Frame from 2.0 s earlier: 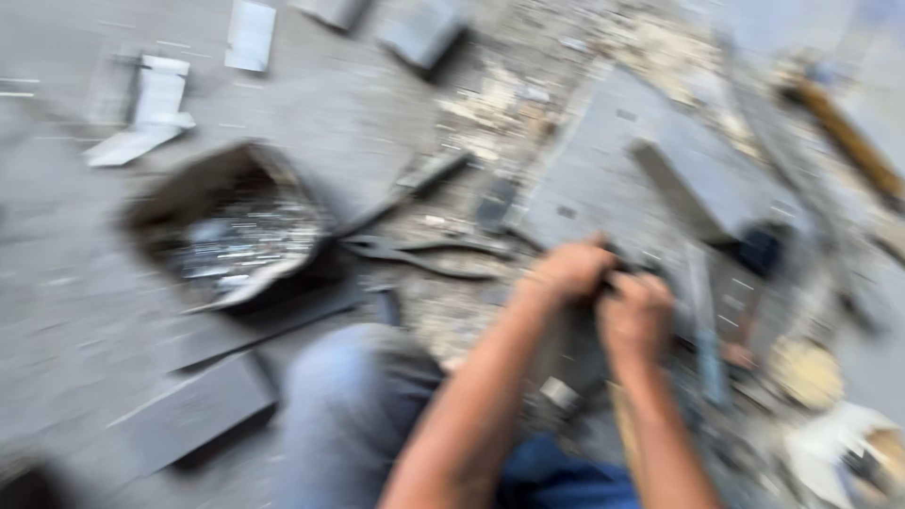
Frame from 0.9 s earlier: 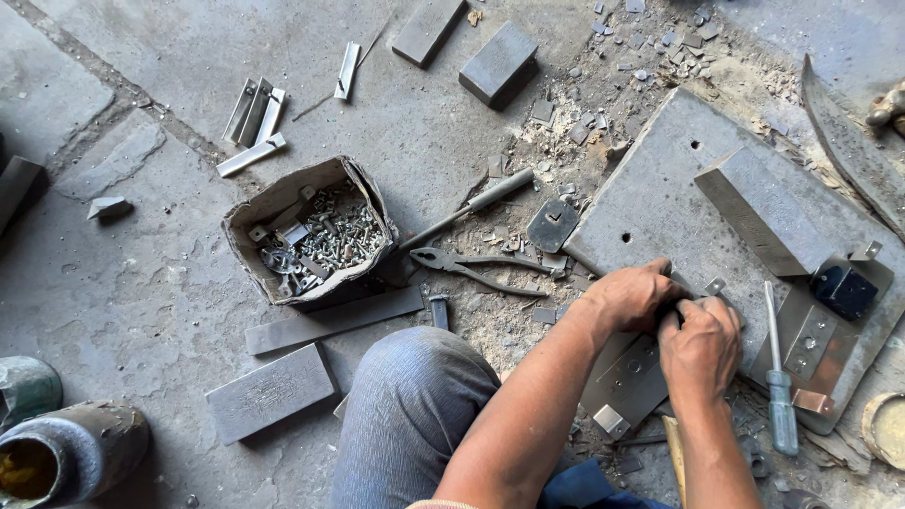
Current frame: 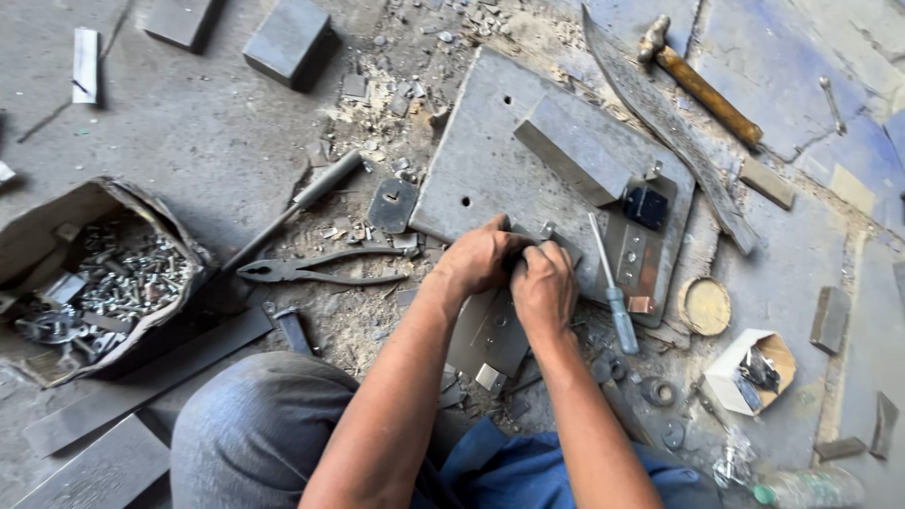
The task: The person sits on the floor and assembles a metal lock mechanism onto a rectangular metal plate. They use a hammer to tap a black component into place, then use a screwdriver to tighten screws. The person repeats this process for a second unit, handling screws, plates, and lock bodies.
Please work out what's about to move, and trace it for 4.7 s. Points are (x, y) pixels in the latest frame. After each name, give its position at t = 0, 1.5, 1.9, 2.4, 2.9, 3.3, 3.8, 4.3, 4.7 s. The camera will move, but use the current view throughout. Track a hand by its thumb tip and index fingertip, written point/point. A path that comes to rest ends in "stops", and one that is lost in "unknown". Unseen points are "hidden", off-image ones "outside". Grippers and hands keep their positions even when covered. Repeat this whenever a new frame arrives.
metal plate with black lock body: (495, 325) (494, 323) (494, 326) (511, 312) (491, 313) (493, 320) (515, 236) (523, 227) (521, 225)
green-handled screwdriver: (612, 287) (612, 287) (612, 287) (612, 287) (612, 287) (603, 277) (607, 307) (586, 307) (575, 299)
left hand: (510, 263)/(531, 247) (511, 265)/(538, 236) (510, 275)/(535, 230) (521, 265)/(503, 216) (501, 263)/(453, 230) (519, 267)/(473, 244) (554, 228)/(540, 203) (532, 222)/(529, 203) (531, 221)/(529, 201)
right hand: (525, 260)/(526, 254) (530, 260)/(526, 260) (525, 264)/(518, 269) (590, 309)/(612, 291) (587, 311)/(600, 292) (601, 304)/(603, 292) (615, 337)/(620, 307) (581, 331)/(595, 306) (577, 329)/(585, 304)

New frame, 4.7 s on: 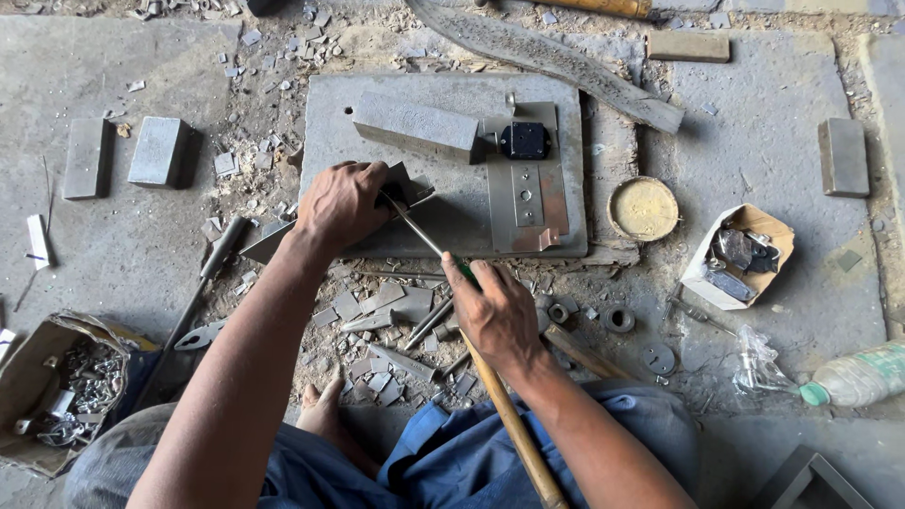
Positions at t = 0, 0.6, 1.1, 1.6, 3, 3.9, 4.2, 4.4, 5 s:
green-handled screwdriver: (443, 254) (438, 261) (437, 267) (433, 269) (433, 274) (432, 269) (436, 271) (440, 269) (443, 264)
right hand: (465, 282)/(450, 256) (446, 285)/(444, 271) (443, 291)/(450, 267) (446, 293)/(443, 272) (436, 290)/(437, 292) (435, 289)/(441, 286) (439, 294)/(439, 288) (443, 292)/(448, 276) (448, 287)/(451, 269)

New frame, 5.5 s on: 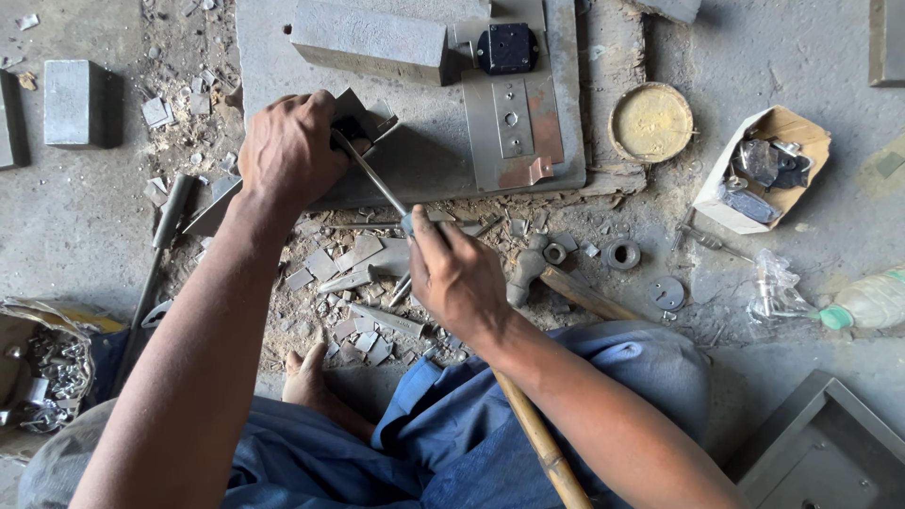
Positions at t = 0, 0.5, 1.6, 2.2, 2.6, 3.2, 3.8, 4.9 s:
metal plate with black lock body: (314, 153) (315, 155) (320, 151) (304, 174) (313, 183) (300, 185) (287, 170) (300, 169)
green-handled screwdriver: (404, 215) (405, 214) (412, 210) (440, 206) (428, 210) (415, 196) (393, 165) (386, 160)
left hand: (361, 141)/(330, 116) (362, 143)/(336, 119) (366, 141)/(331, 119) (333, 117)/(316, 107) (338, 125)/(314, 126) (342, 129)/(304, 117) (319, 121)/(293, 109) (329, 118)/(297, 116)
right hand: (416, 240)/(417, 208) (413, 235)/(412, 228) (414, 223)/(423, 216) (442, 223)/(452, 199) (433, 225)/(443, 202) (432, 207)/(426, 185) (422, 172)/(400, 157) (415, 159)/(391, 151)

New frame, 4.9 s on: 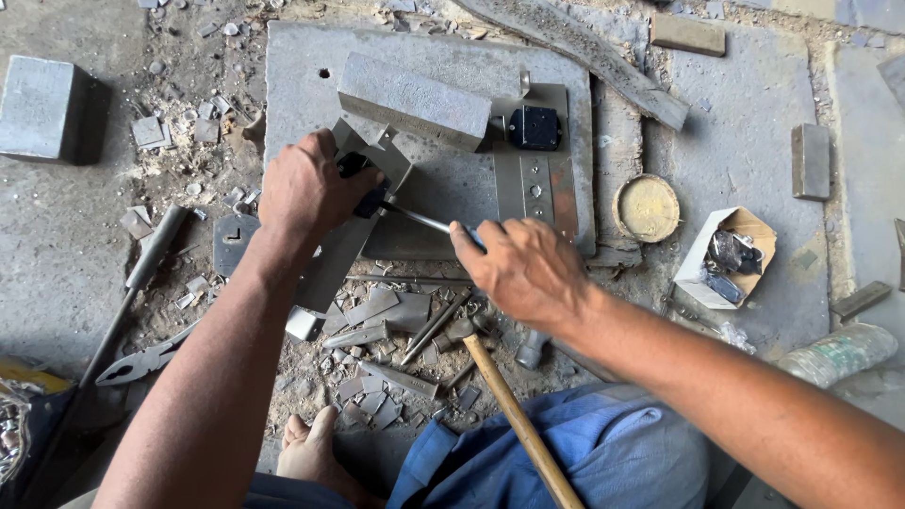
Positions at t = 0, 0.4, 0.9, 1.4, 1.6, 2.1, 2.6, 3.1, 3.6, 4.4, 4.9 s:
metal plate with black lock body: (346, 223) (349, 223) (345, 224) (347, 226) (345, 225) (332, 249) (346, 226) (321, 205) (375, 154) stops
green-handled screwdriver: (452, 230) (456, 218) (453, 226) (464, 228) (469, 223) (474, 286) (654, 258) (626, 325) (674, 313) (699, 296) (699, 296)
hammer with long light bamboo handle: (512, 410) (512, 410) (512, 410) (512, 410) (512, 410) (512, 410) (512, 410) (512, 410) (512, 410) (569, 431) (567, 415)
left hand: (376, 176)/(335, 166) (379, 176)/(340, 161) (375, 173)/(340, 163) (379, 170)/(341, 161) (379, 171)/(339, 159) (333, 172)/(321, 183) (330, 152)/(320, 165) (255, 148)/(238, 152) (205, 167)/(60, 145) outside/(460, 474) (498, 448)/(482, 444)
right hand: (485, 235)/(457, 223) (481, 232)/(459, 213) (478, 240)/(458, 221) (479, 243)/(481, 223) (488, 242)/(484, 217) (497, 318)/(495, 296) (660, 310)/(658, 307) (646, 377)/(649, 345) (690, 349)/(710, 326) outside/(645, 483) (588, 483)/(602, 449)

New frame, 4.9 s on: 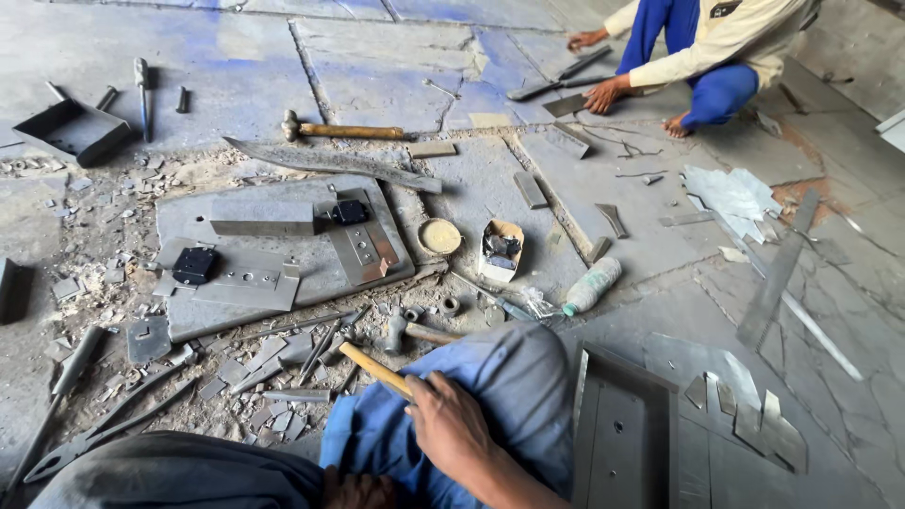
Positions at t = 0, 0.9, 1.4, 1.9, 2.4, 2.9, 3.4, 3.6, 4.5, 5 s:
hammer with long light bamboo handle: (396, 382) (374, 401) (263, 275) (263, 283) (369, 250) (377, 257) (374, 386) stops
plastic bottle with green cap: (593, 286) (593, 286) (593, 286) (593, 286) (593, 286) (593, 286) (593, 286) (593, 286) (580, 256) (510, 224)
left hand: (391, 483)/(376, 487) (237, 321)/(217, 311) (226, 320)/(219, 290) (236, 313)/(223, 282) (239, 310)/(217, 282) (241, 305)/(214, 282) (243, 320)/(215, 289) (246, 323)/(217, 290) (250, 334)/(226, 296) (242, 329)/(214, 294)
right hand: (409, 409)/(411, 380) (349, 406)/(352, 378) (257, 291)/(255, 254) (262, 301)/(257, 268) (356, 268)/(363, 240) (366, 272)/(370, 241) (354, 369)/(358, 343) (401, 341)/(411, 303) (568, 272)/(578, 232) (487, 234)/(476, 214)

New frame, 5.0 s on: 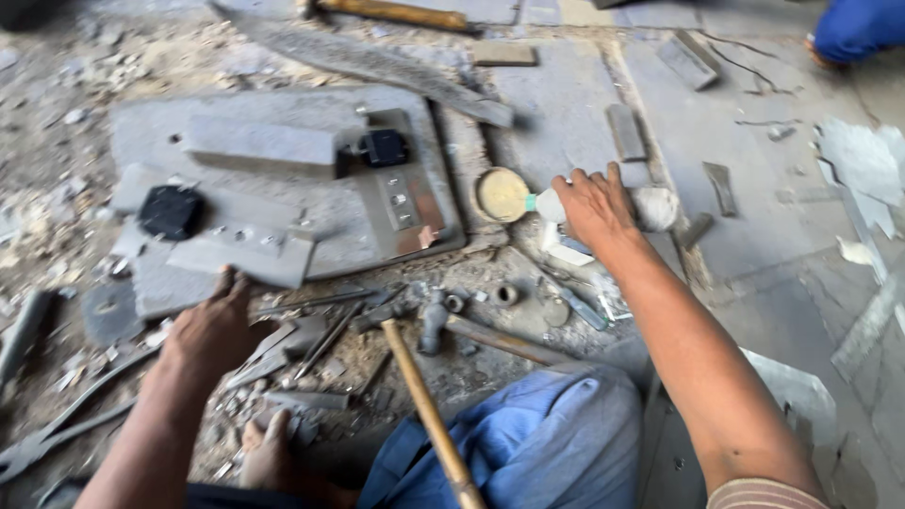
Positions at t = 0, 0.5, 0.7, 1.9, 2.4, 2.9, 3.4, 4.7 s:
plastic bottle with green cap: (608, 206) (599, 180) (591, 196) (603, 193) (609, 205) (643, 207) (745, 274) (745, 274)
left hand: (277, 317)/(241, 271) (293, 313)/(248, 273) (298, 311)/(250, 271) (296, 309)/(255, 280) (292, 318)/(251, 268) (286, 316)/(249, 260) (279, 314)/(248, 267) (289, 321)/(258, 268)
right hand: (574, 216)/(563, 187) (553, 182)/(553, 178) (548, 190)/(548, 193) (566, 199)/(566, 177) (569, 216)/(570, 183) (619, 226)/(654, 191) (644, 229)/(661, 210) (581, 198)/(583, 194)

